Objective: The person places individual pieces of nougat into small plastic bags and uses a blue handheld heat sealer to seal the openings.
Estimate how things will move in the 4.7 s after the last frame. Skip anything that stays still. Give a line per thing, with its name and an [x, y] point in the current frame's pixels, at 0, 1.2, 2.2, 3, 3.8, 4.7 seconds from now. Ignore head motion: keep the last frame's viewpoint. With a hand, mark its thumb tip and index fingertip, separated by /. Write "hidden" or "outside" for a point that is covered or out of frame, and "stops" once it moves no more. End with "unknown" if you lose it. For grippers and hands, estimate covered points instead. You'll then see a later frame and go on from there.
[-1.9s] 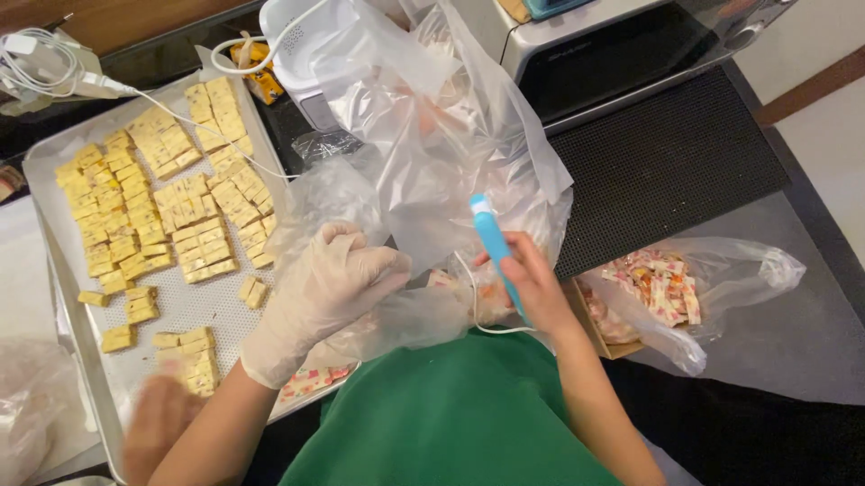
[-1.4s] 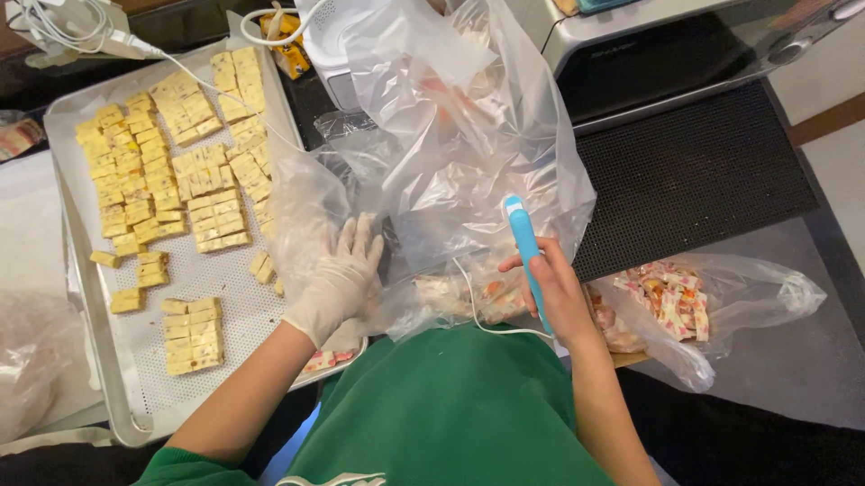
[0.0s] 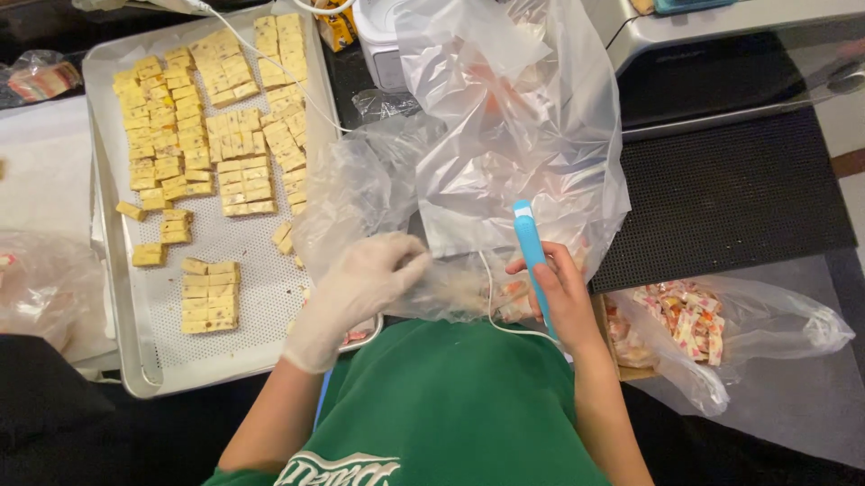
blue handheld heat sealer: [535, 263] [525, 214] [527, 228] [529, 245] [548, 277] [567, 296]
nougat in floral wrapper: hidden [381, 238] [252, 249] [242, 240] stops
clear plastic bag of wrapped nougats: [487, 283] [484, 274] [484, 274] [457, 285] [478, 296] [493, 301]
left hand: [433, 262]/[427, 265] [383, 249]/[362, 212] [225, 258]/[214, 250] [443, 287]/[417, 262] [442, 291]/[437, 282] [444, 284]/[444, 270]
right hand: [537, 262]/[526, 250] [498, 232]/[530, 203] [496, 246]/[529, 213] [510, 268]/[540, 239] [530, 291]/[562, 258] [542, 309]/[581, 282]

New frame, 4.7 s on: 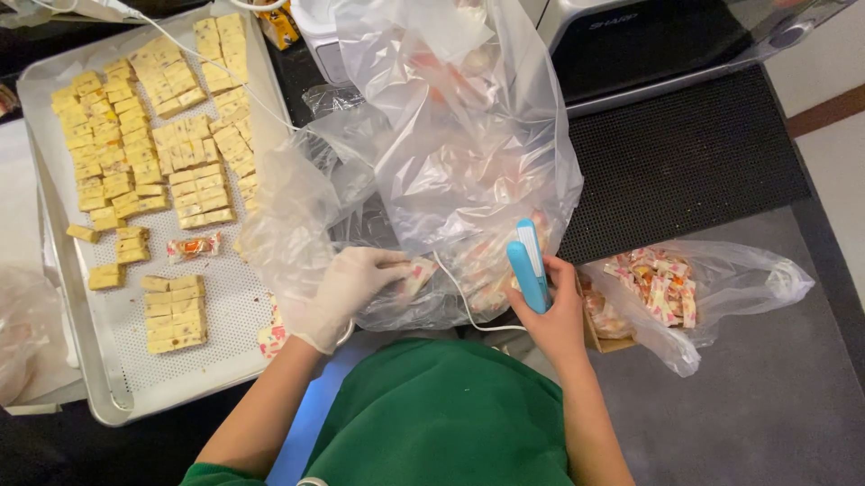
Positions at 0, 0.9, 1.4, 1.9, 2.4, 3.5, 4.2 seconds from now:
blue handheld heat sealer: [530, 273] [528, 234] [573, 229] [508, 224] [422, 220] [481, 213] [470, 223]
nougat in floral wrapper: [415, 277] [466, 240] [476, 246] [458, 237] [390, 239] [419, 198] [401, 218]
left hand: [409, 274]/[409, 260] [465, 278]/[457, 251] [498, 268]/[478, 197] [465, 262]/[459, 233] [403, 258]/[400, 223] [436, 210]/[432, 207] [391, 248]/[381, 213]
right hand: [505, 288]/[543, 257] [483, 241]/[499, 236] [522, 248]/[568, 194] [484, 265]/[498, 214] [410, 267]/[411, 209] [471, 198]/[454, 198] [460, 201]/[447, 209]

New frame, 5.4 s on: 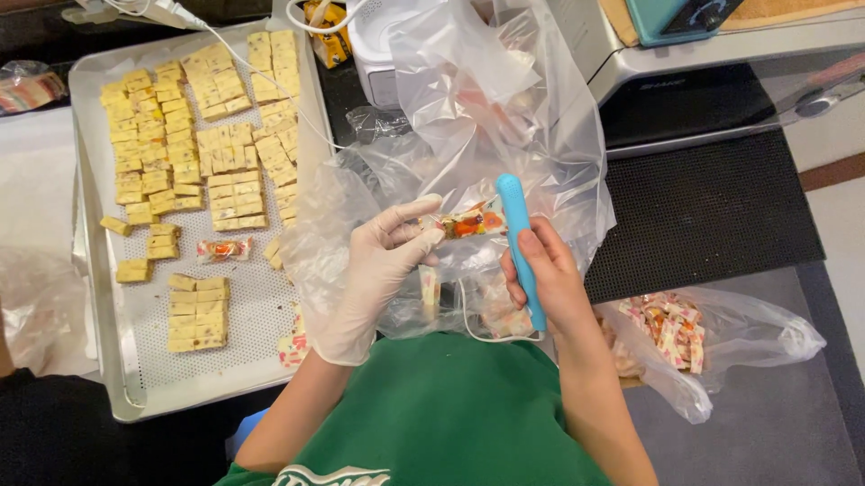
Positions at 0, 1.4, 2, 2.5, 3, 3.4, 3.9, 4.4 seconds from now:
blue handheld heat sealer: [522, 251] [659, 277] [490, 259] [514, 244] [560, 235] [548, 234] [527, 227] [566, 218]
nougat in floral wrapper: [430, 290] [408, 236] [417, 254] [413, 225] [459, 191] [456, 190] [465, 210] [495, 211]
left hand: [441, 233]/[432, 198] [408, 250]/[402, 229] [418, 262]/[384, 219] [433, 242]/[412, 203] [482, 205]/[464, 166] [490, 199]/[467, 172] [488, 216]/[473, 195] [482, 226]/[469, 208]
right hand: [523, 232]/[506, 235] [696, 274]/[646, 250] [457, 292]/[475, 243] [471, 276]/[483, 217] [517, 253]/[535, 201] [505, 250]/[529, 193] [491, 245]/[521, 207] [513, 236]/[549, 194]

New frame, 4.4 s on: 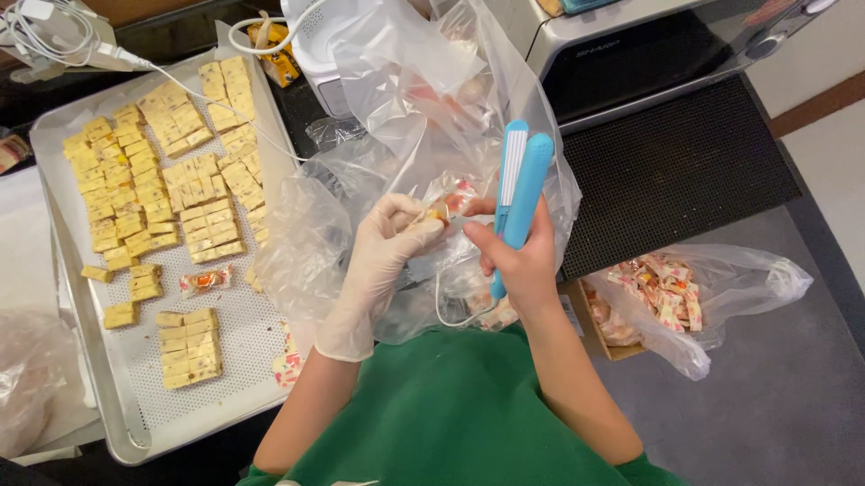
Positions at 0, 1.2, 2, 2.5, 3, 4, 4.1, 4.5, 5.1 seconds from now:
blue handheld heat sealer: [518, 203] [503, 237] [509, 237] [529, 259] [552, 275] [760, 295] [756, 295] [672, 262] [513, 240]
nougat in floral wrapper: [446, 207] [456, 215] [465, 216] [489, 235] [516, 250] hidden hidden hidden hidden
left hand: [439, 223]/[425, 208] [459, 220]/[452, 232] [476, 224]/[469, 232] [503, 239]/[495, 248] [515, 244]/[511, 242] [423, 244]/[393, 238] [401, 234]/[405, 219] [423, 263]/[407, 264] [458, 275]/[458, 225]
right hand: [469, 229]/[499, 182] [499, 221]/[480, 229] [505, 220]/[486, 226] [528, 244]/[508, 240] [554, 261]/[538, 252] [791, 294]/[749, 272] [791, 294]/[745, 268] [699, 251]/[664, 237] [472, 262]/[488, 218]

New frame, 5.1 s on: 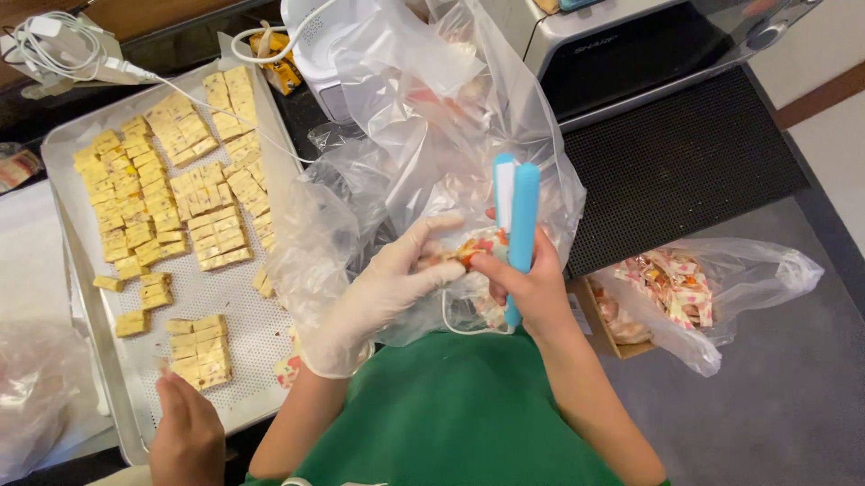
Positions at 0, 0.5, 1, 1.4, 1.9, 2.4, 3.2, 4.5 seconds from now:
blue handheld heat sealer: [515, 236] [542, 221] [492, 233] [480, 247] [521, 172] [503, 222] [504, 225] [758, 327]
nougat in floral wrapper: [466, 251] [446, 215] [446, 244] [451, 263] [453, 210] [454, 197] [459, 202] [765, 315]
large translucent plastic bag: [459, 128] [459, 128] [459, 128] [459, 128] [459, 128] [459, 128] [459, 128] [464, 150]
clear plastic bag of wrapped nougats: [459, 294] [459, 294] [459, 294] [459, 294] [459, 294] [459, 294] [459, 294] [479, 281]
left hand: [460, 273]/[459, 223] [438, 231]/[449, 221] [458, 265]/[460, 252] [471, 274]/[466, 271] [470, 219]/[464, 225] [463, 200]/[453, 219] [475, 209]/[470, 215] [471, 256]/[462, 242]
right hand: [474, 259]/[489, 215] [494, 240]/[512, 199] [478, 270]/[475, 222] [466, 285]/[465, 237] [484, 210]/[513, 160] [514, 197]/[481, 211] [503, 201]/[483, 216] [796, 334]/[753, 319]

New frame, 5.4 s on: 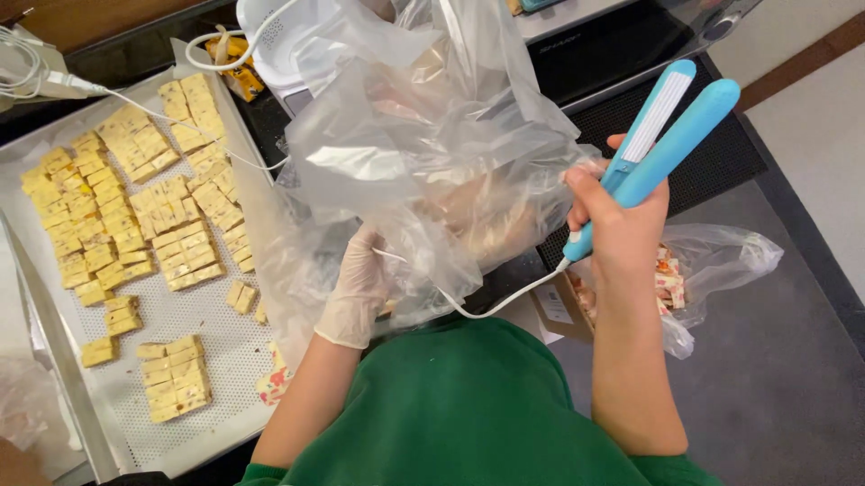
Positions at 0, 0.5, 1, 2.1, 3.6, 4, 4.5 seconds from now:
blue handheld heat sealer: [649, 155] [623, 198] [537, 212] [654, 193] [525, 225] [503, 228] [515, 200]
nougat in floral wrapper: hidden hidden hidden [375, 252] [428, 233] [415, 242] [415, 227]
large translucent plastic bag: [432, 135] [429, 138] [438, 153] [428, 148] stops
clear plastic bag of wrapped nougats: [473, 229] [468, 252] [471, 269] [462, 279] stops
left hand: [394, 229]/[398, 219] [512, 262]/[488, 219] [490, 316]/[470, 269] [367, 274]/[369, 251] [451, 241]/[415, 178] [447, 250]/[419, 197] [434, 236]/[404, 179]
right hand: [567, 171]/[605, 147] [584, 195]/[612, 184] [510, 235]/[539, 215] [596, 214]/[636, 191] [481, 254]/[494, 205] [461, 260]/[473, 201] [472, 227]/[499, 178]

